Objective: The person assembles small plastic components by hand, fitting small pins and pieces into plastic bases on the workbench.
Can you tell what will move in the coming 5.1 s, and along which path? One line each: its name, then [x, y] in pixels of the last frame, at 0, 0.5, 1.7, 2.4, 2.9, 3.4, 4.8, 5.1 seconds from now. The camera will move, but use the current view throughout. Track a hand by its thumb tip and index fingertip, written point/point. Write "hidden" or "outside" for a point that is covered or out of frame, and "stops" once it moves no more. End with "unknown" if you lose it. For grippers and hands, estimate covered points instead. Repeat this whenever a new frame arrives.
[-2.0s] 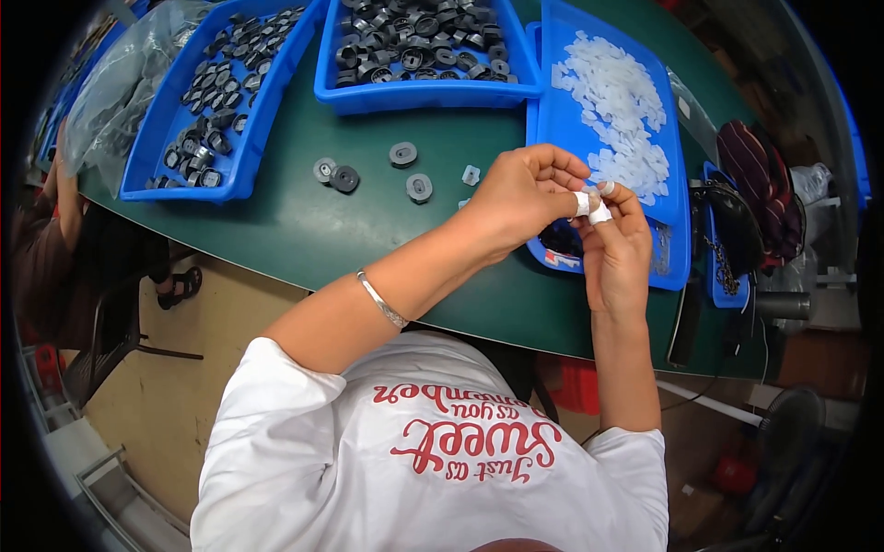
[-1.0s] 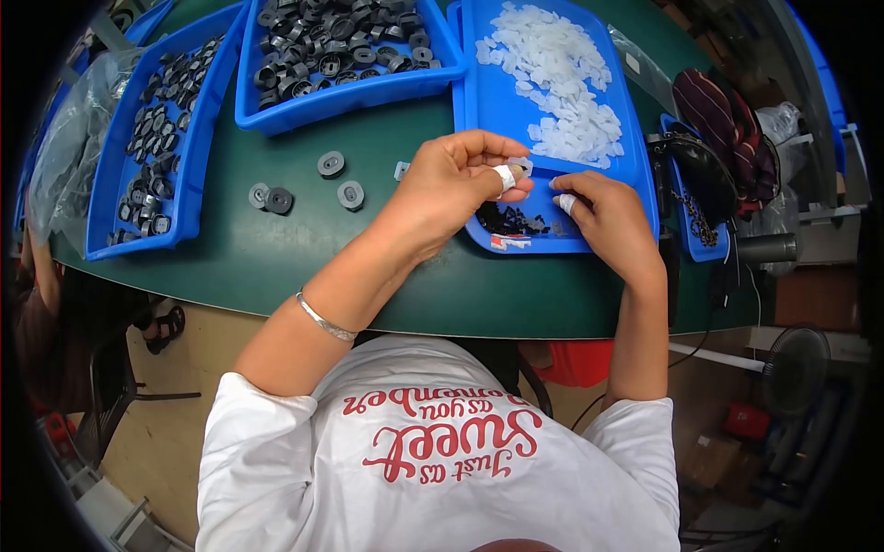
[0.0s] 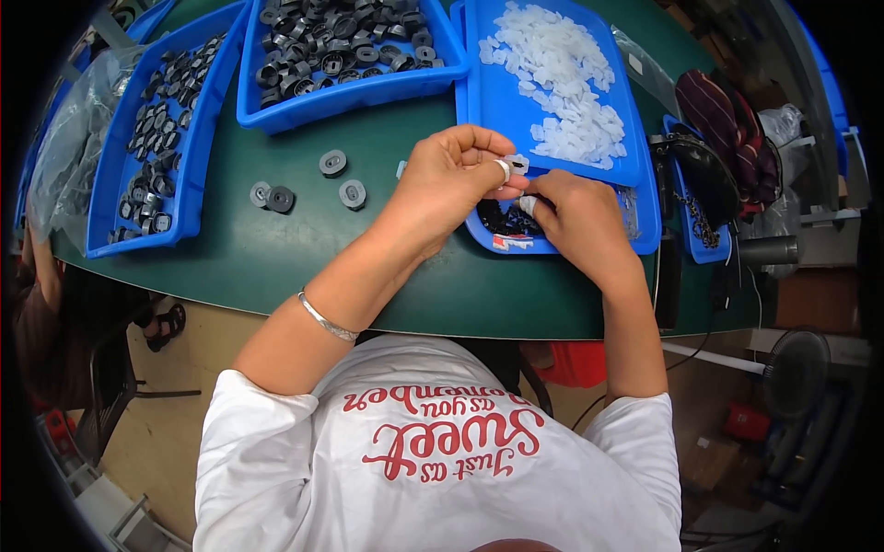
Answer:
left hand: [508, 164]/[510, 152] [505, 157]/[509, 145] [511, 161]/[512, 149] [515, 172]/[519, 156] [512, 169]/[513, 142] [484, 134]/[488, 114] [532, 128]/[534, 119] [529, 155]/[533, 147]
right hand: [540, 204]/[535, 191] [537, 201]/[535, 193] [554, 219]/[547, 209] [544, 174]/[544, 162] [534, 174]/[530, 164] [530, 164]/[525, 155] [653, 236]/[651, 225] [595, 207]/[590, 195]

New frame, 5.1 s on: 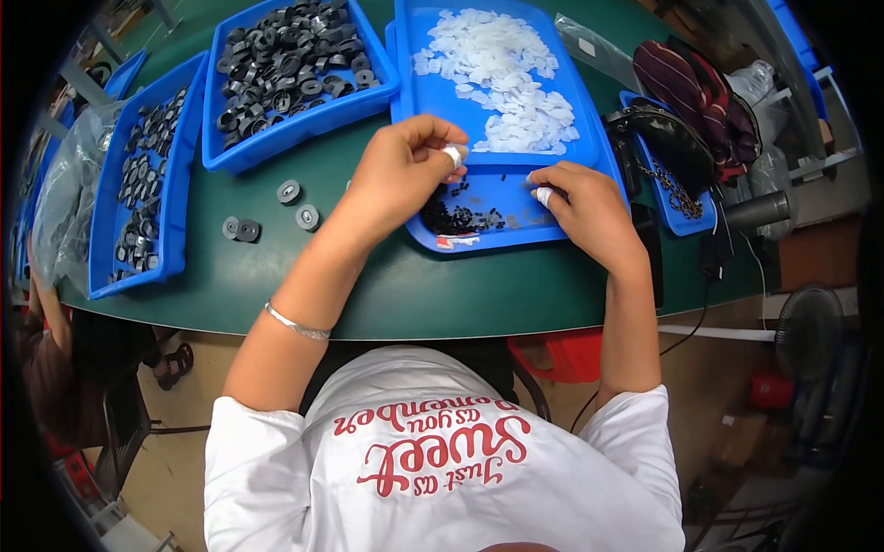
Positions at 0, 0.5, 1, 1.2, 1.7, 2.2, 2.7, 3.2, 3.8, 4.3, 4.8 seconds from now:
small translucent white plastic base: [459, 150] [448, 154] [447, 153] [448, 153] [454, 155] [458, 161] [459, 159] [454, 164] [463, 173] [467, 178] [469, 183]
left hand: [461, 154]/[466, 146] [441, 163]/[452, 147] [437, 159]/[447, 139] [438, 156]/[450, 141] [433, 158]/[453, 145] [444, 165]/[457, 150] [449, 166]/[457, 141] [453, 166]/[456, 140] [461, 171]/[460, 158] [461, 179]/[471, 163] [457, 184]/[465, 173]
right hand: [546, 193]/[541, 183] [534, 192]/[533, 186] [485, 186]/[478, 182] [482, 184]/[483, 185] [486, 176]/[483, 161] [485, 164]/[479, 148] [484, 160]/[477, 145] [509, 156]/[508, 140] [530, 186]/[530, 176] [520, 173]/[514, 166] [483, 194]/[476, 181]

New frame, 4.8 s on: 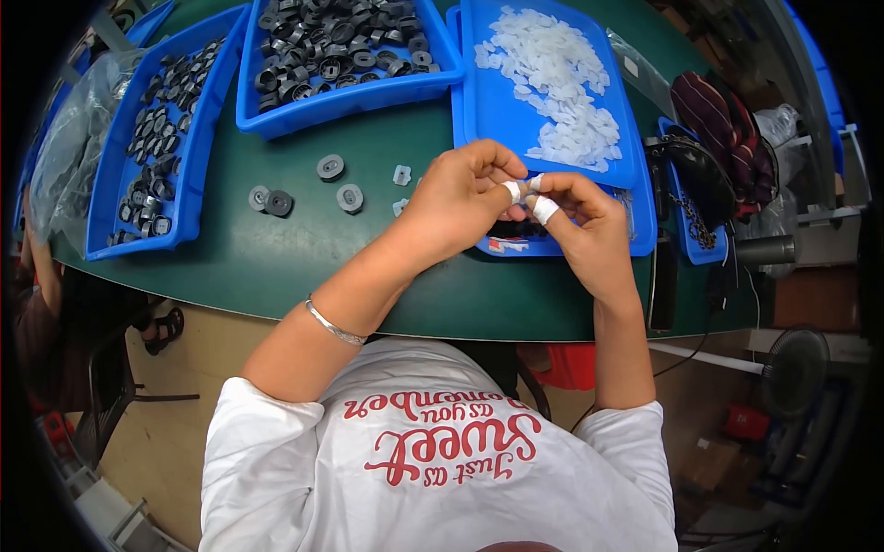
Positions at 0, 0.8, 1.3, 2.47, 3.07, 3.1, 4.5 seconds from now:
left hand: [515, 188]/[522, 177] [517, 178]/[527, 162] [513, 180]/[526, 162] [505, 186]/[524, 164] [509, 174]/[517, 160] [509, 174]/[517, 160] [400, 170]/[408, 157]
right hand: [539, 202]/[533, 188] [563, 178]/[555, 169] [552, 170]/[544, 164] [540, 187]/[548, 166] [537, 179]/[534, 168] [538, 179]/[535, 169] [648, 295]/[688, 282]

